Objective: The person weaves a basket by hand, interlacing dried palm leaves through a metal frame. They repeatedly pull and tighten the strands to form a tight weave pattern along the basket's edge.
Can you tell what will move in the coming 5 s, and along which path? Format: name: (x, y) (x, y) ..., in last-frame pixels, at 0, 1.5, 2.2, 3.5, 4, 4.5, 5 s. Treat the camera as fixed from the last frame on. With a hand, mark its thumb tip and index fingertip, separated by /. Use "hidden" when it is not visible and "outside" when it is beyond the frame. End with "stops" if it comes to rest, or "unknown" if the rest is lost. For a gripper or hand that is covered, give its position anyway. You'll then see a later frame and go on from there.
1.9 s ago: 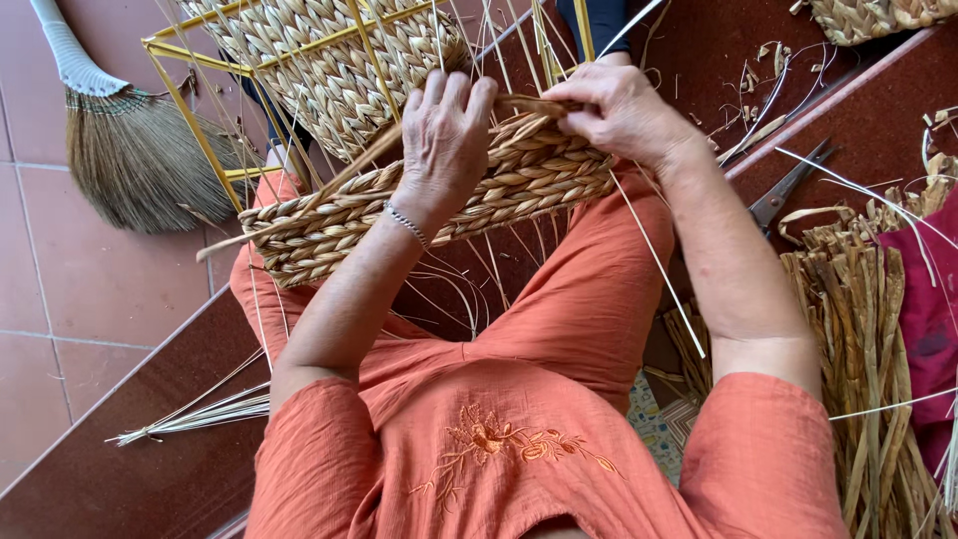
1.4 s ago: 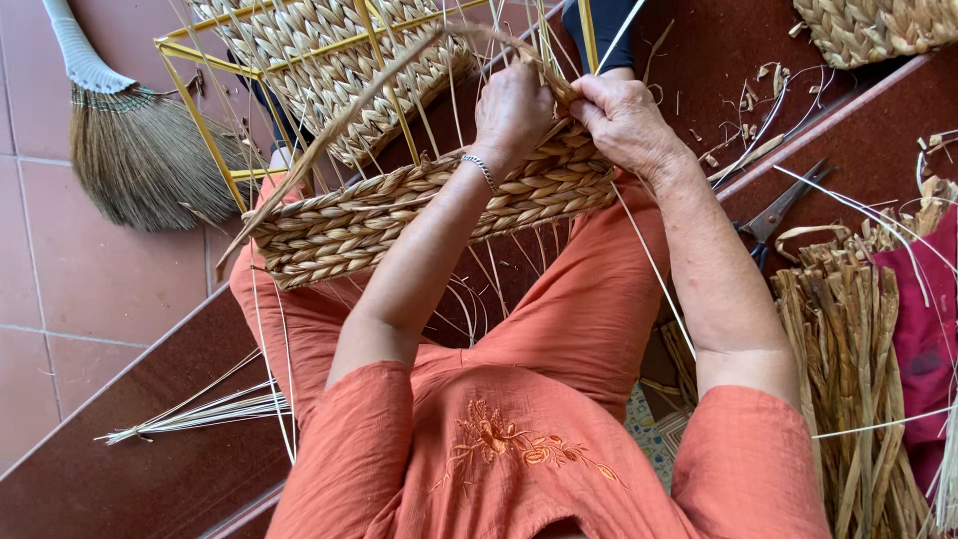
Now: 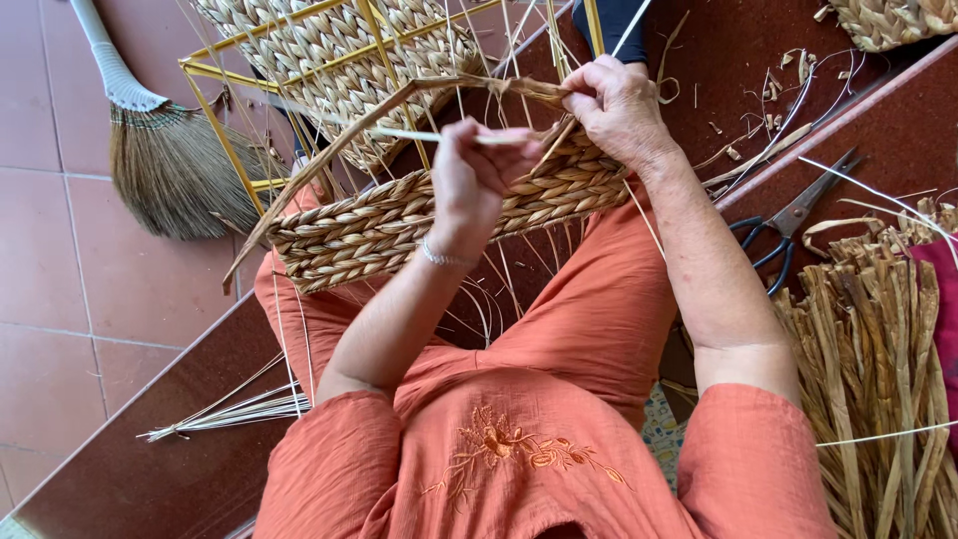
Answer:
partly woven basket on yellow metal frame: (434, 183) (422, 181) (425, 192) (455, 197) (454, 200) (450, 204) (441, 168)
dried palm leaf strand: (397, 97) (334, 207) (332, 236) (398, 262) (390, 270) (386, 262) (291, 107)
left hand: (466, 122)/(497, 134) (490, 143)/(493, 143) (525, 115)/(513, 108) (535, 183)/(522, 183) (488, 180)/(474, 206) (536, 202)/(528, 168) (460, 105)/(458, 95)
right hand: (565, 97)/(567, 90) (560, 128)/(538, 108) (539, 115)/(540, 113) (546, 127)/(556, 127) (543, 127)/(557, 122) (525, 128)/(514, 124) (532, 100)/(533, 95)

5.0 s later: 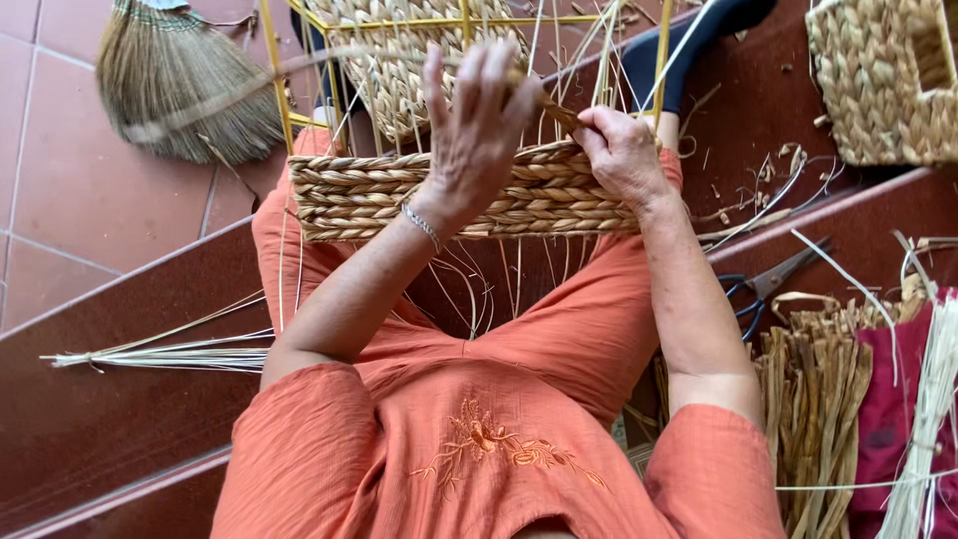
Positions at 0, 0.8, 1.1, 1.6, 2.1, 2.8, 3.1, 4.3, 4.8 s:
dried palm leaf strand: (344, 57) (428, 17) (440, 62) (420, 34) (553, 177) (396, 128) (386, 122) (359, 166) (362, 174)
left hand: (522, 112)/(525, 102) (572, 102)/(558, 100) (512, 97)/(513, 101) (471, 80)/(487, 74) (509, 140)/(508, 143) (534, 218)/(521, 176) (507, 127)/(518, 110) (513, 157)/(505, 142) (509, 150)/(490, 141)
right hand: (578, 129)/(580, 125) (583, 128)/(579, 128) (579, 123)/(580, 124) (564, 128)/(564, 129) (566, 123)/(571, 128) (562, 119)/(549, 126) (549, 147)/(544, 136) (550, 133)/(552, 137) (566, 152)/(576, 137)

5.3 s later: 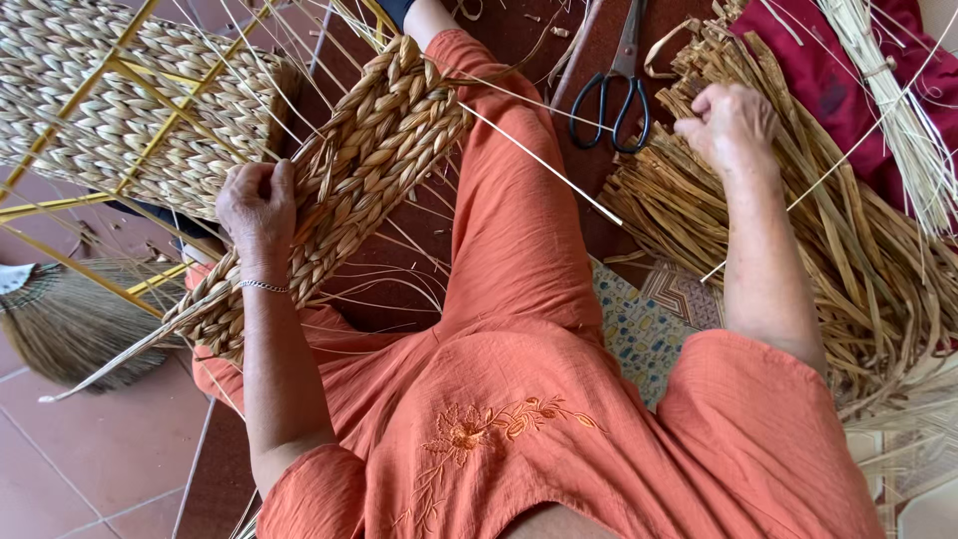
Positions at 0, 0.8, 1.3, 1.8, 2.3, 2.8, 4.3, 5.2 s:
partly woven basket on yellow metal frame: (307, 172) (230, 324) (230, 324) (282, 240) (242, 221) (226, 214) (239, 212) (248, 213)
dried palm leaf strand: (187, 314) (195, 366) (195, 366) (195, 366) (195, 366) (195, 366) hidden hidden
dried palm leaf strand: hidden (458, 252) (33, 406) outside (192, 275) (166, 301) (156, 185) (146, 222)
left hand: (287, 163)/(278, 175) (313, 202)/(324, 172) outside outside/(3, 260) (277, 122)/(267, 126) (309, 115)/(304, 114) (241, 111)/(254, 111) (300, 193)/(287, 193)
right hand: (688, 127)/(698, 114) (372, 201)/(355, 185) (415, 288)/(392, 274) (377, 95)/(368, 93) (312, 110)/(308, 106) (318, 109)/(316, 104) (289, 123)/(286, 122) (293, 132)/(307, 130)

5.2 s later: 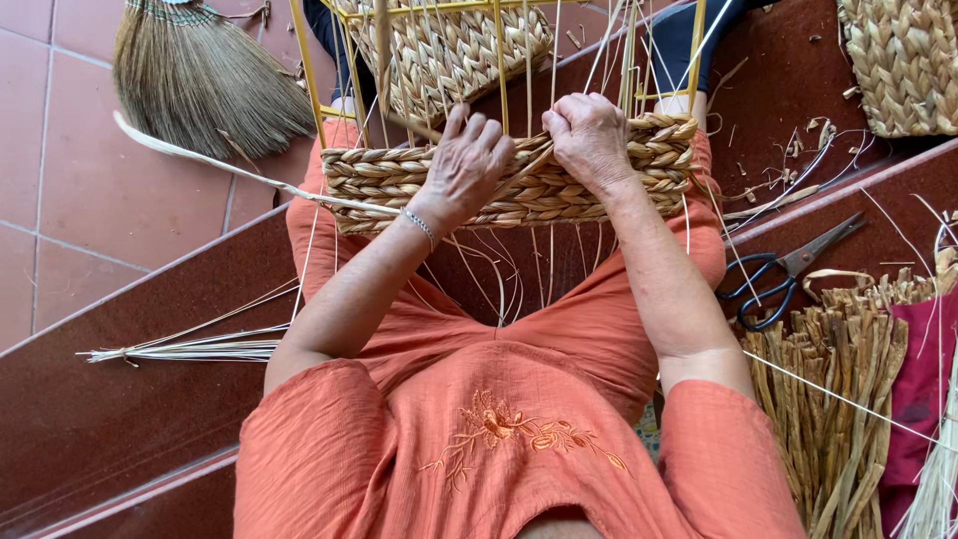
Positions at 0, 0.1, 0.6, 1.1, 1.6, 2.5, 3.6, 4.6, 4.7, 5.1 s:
dried palm leaf strand: (386, 82) (356, 73) (350, 105) (395, 77) (395, 73) (361, 133) (504, 57) (480, 62) (477, 62) (449, 58)
left hand: (502, 157)/(496, 149) (491, 161)/(483, 140) (473, 150)/(475, 148) (507, 135)/(515, 107) (520, 108)/(514, 101) (487, 140)/(476, 137) (500, 102)/(500, 99) (468, 128)/(463, 118) (463, 126)/(456, 115) (430, 96)/(434, 96)
right hand: (546, 116)/(555, 123) (546, 111)/(555, 120) (545, 128)/(535, 120) (546, 123)/(544, 122) (546, 118)/(545, 118) (532, 125)/(536, 126) (528, 112)/(530, 110) (520, 120)/(520, 96) (518, 119)/(518, 102) (511, 130)/(514, 107)

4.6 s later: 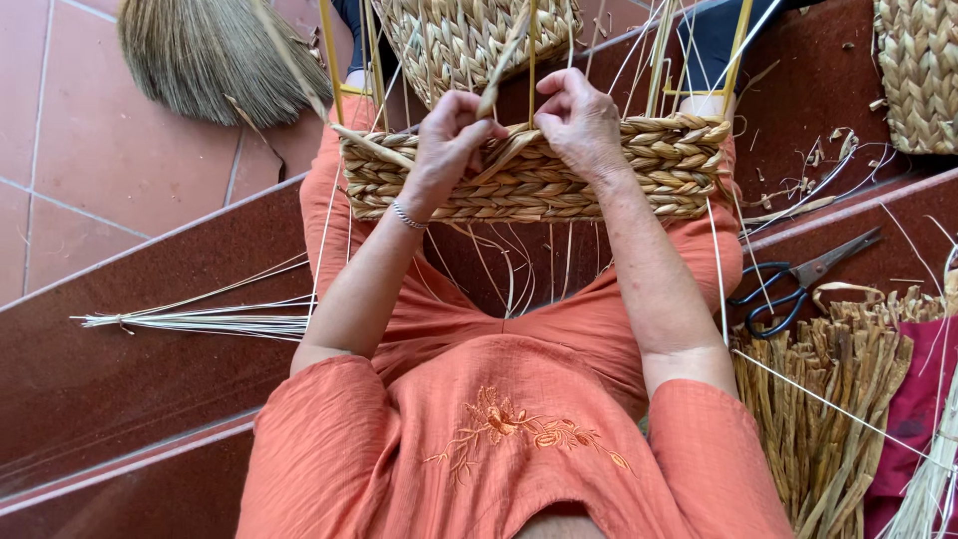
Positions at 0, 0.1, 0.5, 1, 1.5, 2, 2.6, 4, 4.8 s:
dried palm leaf strand: (506, 52) (503, 52) (476, 45) (425, 100) (381, 105) (315, 117) (403, 23) (307, 102) (354, 69)
left hand: (488, 119)/(484, 108) (483, 117)/(477, 104) (453, 84)/(456, 84) (400, 92)/(410, 91) (357, 87)/(365, 102) (437, 100)/(428, 102) (511, 70)/(501, 69) (475, 140)/(462, 134) (454, 90)/(459, 91)
right hand: (542, 115)/(544, 91) (540, 114)/(541, 97) (533, 124)/(537, 101) (554, 111)/(546, 94) (686, 74)/(682, 68) (519, 138)/(508, 112) (529, 129)/(525, 117) (520, 111)/(523, 117) (509, 124)/(503, 118)

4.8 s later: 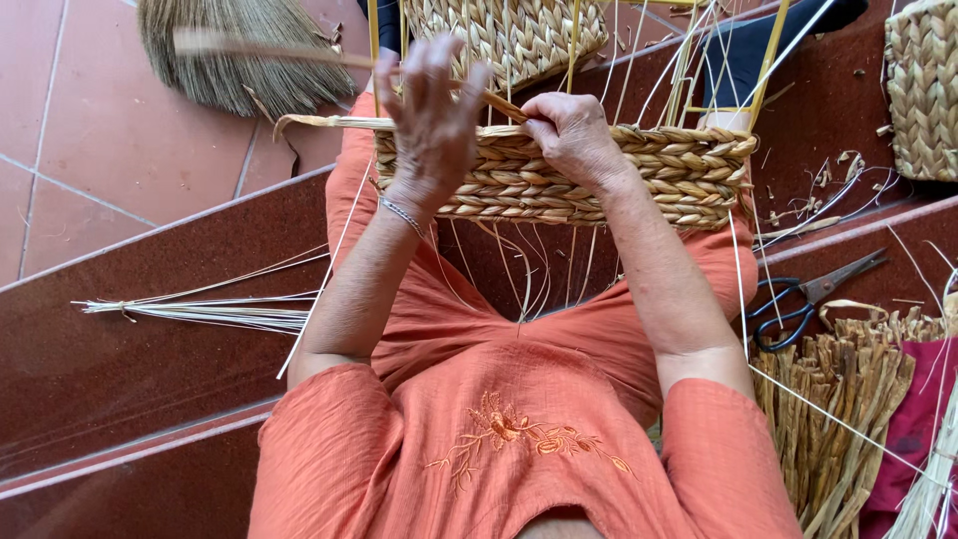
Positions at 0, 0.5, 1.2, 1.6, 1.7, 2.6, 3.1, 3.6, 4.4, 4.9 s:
partly woven basket on yellow metal frame: (561, 153) (567, 157) (570, 158) (560, 175) (554, 168) (549, 146) (537, 125) (538, 133) (588, 138) (588, 138)
dried palm leaf strand: (374, 64) (489, 39) (367, 118) (453, 159) (463, 155) (450, 125) (447, 105) (436, 114) (495, 127) (495, 127)
dried palm leaf strand: hidden hidden hidden hidden hidden hidden hidden hidden (830, 353) (495, 185)
thin white strip: (856, 428) (856, 428) (856, 428) (856, 428) (856, 428) (896, 418) (891, 279) (871, 263) (871, 263) hidden
left hand: (475, 87)/(480, 88) (498, 72)/(498, 84) (460, 130)/(452, 137) (417, 137)/(386, 133) (402, 136)/(367, 128) (388, 123)/(356, 114) (381, 105)/(348, 101) (378, 114)/(347, 107) (447, 128)/(429, 100) (414, 136)/(458, 131)
right hand: (529, 123)/(523, 116) (534, 112)/(529, 109) (524, 109)/(530, 124) (631, 177)/(630, 170) (708, 214)/(704, 212) (819, 379)/(810, 383) (852, 255)/(836, 258) (850, 355)/(842, 356) (836, 356)/(840, 364) (579, 231)/(580, 222)

